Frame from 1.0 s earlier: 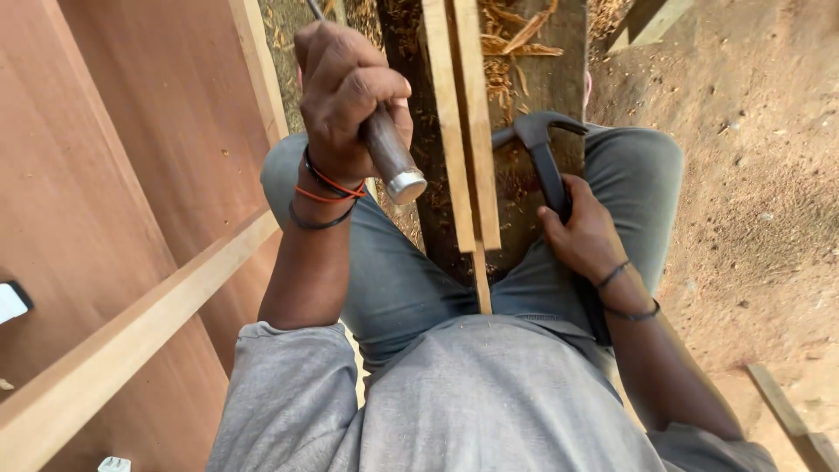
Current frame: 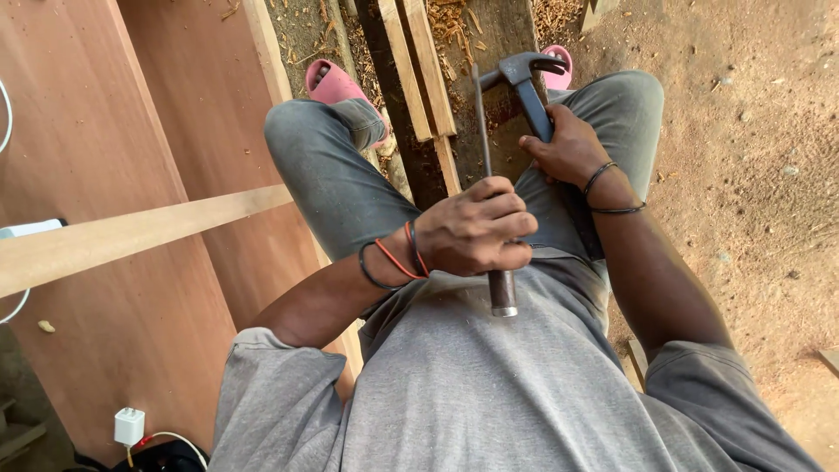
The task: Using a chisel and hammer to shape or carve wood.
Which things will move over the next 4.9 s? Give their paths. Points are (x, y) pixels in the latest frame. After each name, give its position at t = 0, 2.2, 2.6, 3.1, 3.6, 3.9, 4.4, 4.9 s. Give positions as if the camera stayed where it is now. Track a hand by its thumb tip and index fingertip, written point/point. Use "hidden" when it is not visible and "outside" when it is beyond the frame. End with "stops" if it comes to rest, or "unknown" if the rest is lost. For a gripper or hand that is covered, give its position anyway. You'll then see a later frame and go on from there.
narrow chisel with dark handle: (493, 203) (450, 92) stops
wide flat chisel: hidden hidden outside outside (232, 49) (180, 99) (222, 113) (273, 114)
claw hammer with black handle: (551, 144) (552, 163) (550, 154) (547, 131) (555, 129) (554, 131) (552, 145) (549, 145)
left hand: (514, 260)/(510, 251) outside outside unknown
right hand: (522, 141)/(542, 117) (533, 154)/(547, 120) (534, 157)/(547, 127) (530, 136)/(541, 113) (538, 125)/(543, 115) (537, 131)/(542, 117) stops

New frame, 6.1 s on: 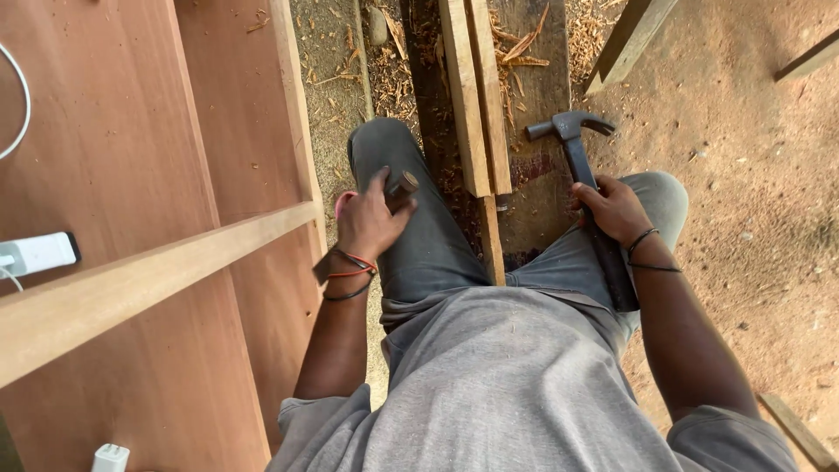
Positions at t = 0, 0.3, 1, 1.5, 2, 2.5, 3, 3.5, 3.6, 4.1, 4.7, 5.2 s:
wide flat chisel: (371, 220) (385, 201) (381, 199) (381, 196) (383, 196) (386, 199) (385, 195) (382, 193) (382, 192) (381, 193) (381, 194) (390, 192)

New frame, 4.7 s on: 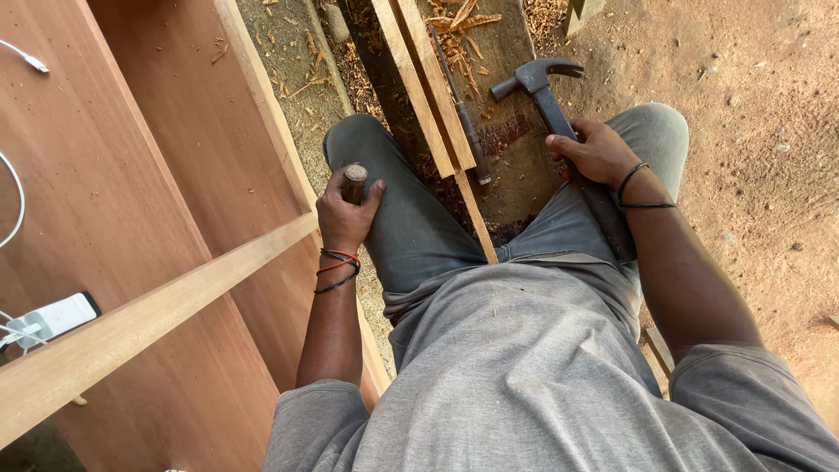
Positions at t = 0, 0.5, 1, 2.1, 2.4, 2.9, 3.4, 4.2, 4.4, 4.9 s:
wide flat chisel: (351, 191) (357, 188) (386, 100) (440, 97) (440, 123) hidden hidden (407, 22) (415, 52) outside
claw hammer with black handle: (570, 148) (572, 146) (569, 139) (683, 74) (570, 137) (571, 142) (583, 158) (681, 74) (779, 76) (595, 95)
left hand: (382, 182)/(359, 169) (383, 183)/(357, 165) (444, 87)/(430, 80) (491, 110)/(468, 110) (481, 117)/(471, 89) (478, 120)/(468, 99) (484, 141)/(477, 93) (458, 72)/(451, 70) (456, 74)/(448, 79) (428, 4)/outside
right hand: (548, 139)/(556, 144) (550, 138)/(554, 143) (545, 131)/(550, 124) (638, 123)/(678, 80) (602, 209)/(649, 144) (610, 208)/(664, 174) (596, 221)/(651, 186) (673, 173)/(739, 123) (674, 158)/(749, 123) (607, 187)/(658, 146)

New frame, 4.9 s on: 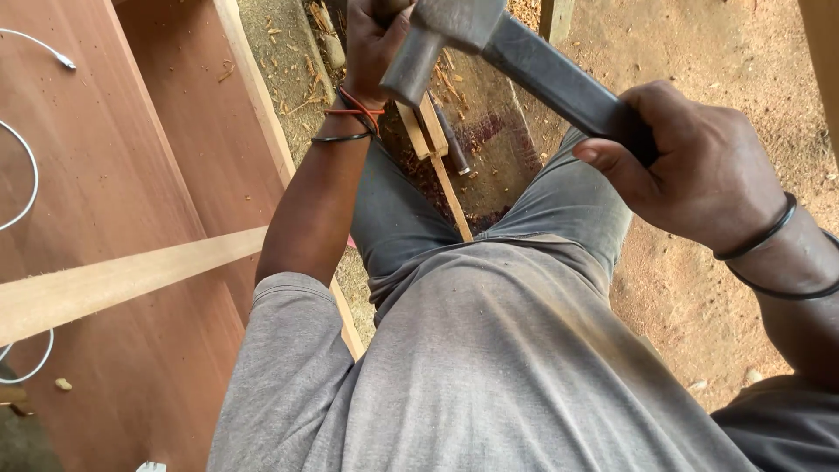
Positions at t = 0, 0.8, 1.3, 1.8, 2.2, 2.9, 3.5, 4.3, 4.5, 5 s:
wide flat chisel: (385, 10) (398, 25) (391, 45) (415, 77) (390, 18) (394, 43) outside outside outside outside
claw hammer with black handle: (564, 87) (580, 46) (664, 26) (574, 77) (615, 46) (549, 47) (618, 11) (537, 19) (574, 3) outside
left hand: (421, 23)/(424, 18) (435, 46)/(428, 40) (431, 58)/(421, 56) (447, 84)/(438, 76) (425, 21)/(422, 31) (431, 49)/(421, 48) outside/(402, 0) (409, 9)/(399, 1) outside outside
right hand: (578, 164)/(620, 130) (575, 122)/(620, 90) (595, 87)/(652, 53) (580, 144)/(613, 121) (601, 118)/(646, 85) (562, 110)/(596, 92) (601, 69)/(648, 53) (539, 81)/(576, 62) (561, 62)/(597, 44) (568, 6)/outside

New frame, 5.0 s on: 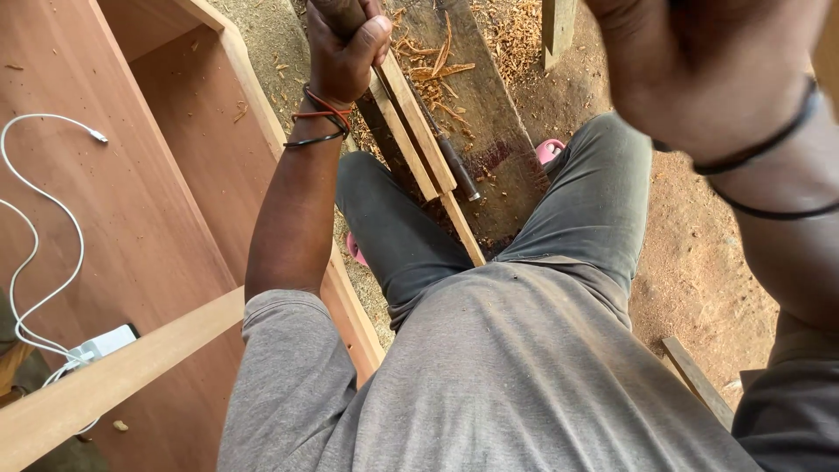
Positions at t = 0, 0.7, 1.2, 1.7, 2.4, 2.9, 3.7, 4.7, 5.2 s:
wide flat chisel: (346, 18) (349, 2) (340, 3) (338, 3) (371, 29) outside outside outside outside
claw hammer with black handle: (682, 26) (549, 14) outside outside (511, 14) outside outside outside outside
left hand: (385, 18)/(377, 31) (385, 2)/(378, 21) outside/(367, 17) (372, 9)/(364, 16) (403, 29)/(393, 27) outside/(375, 20) outside outside outside
right hand: (544, 59)/(568, 41) (535, 61)/(574, 46) (555, 15)/(566, 12) (475, 34)/(509, 5) (506, 62)/(542, 41) (532, 18)/(556, 12) (511, 42)/(548, 25) (460, 20)/outside (509, 18)/(546, 2)

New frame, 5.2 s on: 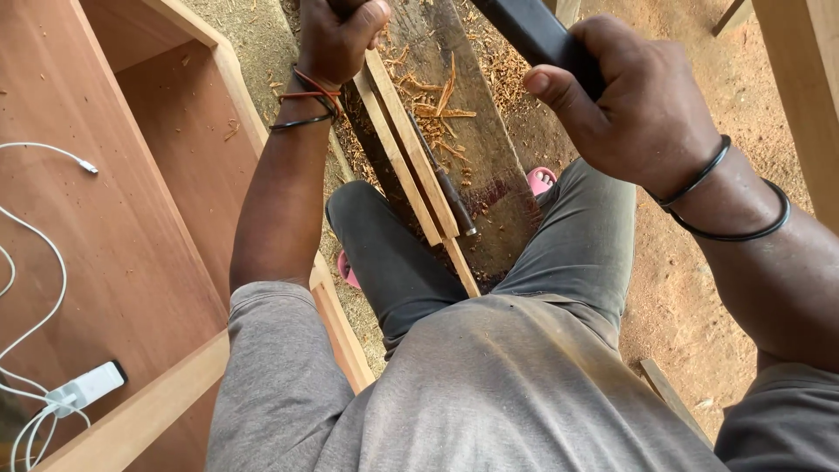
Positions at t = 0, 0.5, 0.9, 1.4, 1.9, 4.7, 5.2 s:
wide flat chisel: (346, 8) (347, 8) (368, 46) outside outside hidden hidden
claw hammer with black handle: (544, 37) (504, 32) (476, 29) outside outside (619, 255) (617, 247)
left hand: (381, 5)/(380, 23) (381, 6)/(376, 30) (397, 40)/(389, 31) outside/(371, 1) outside/(370, 7) unknown

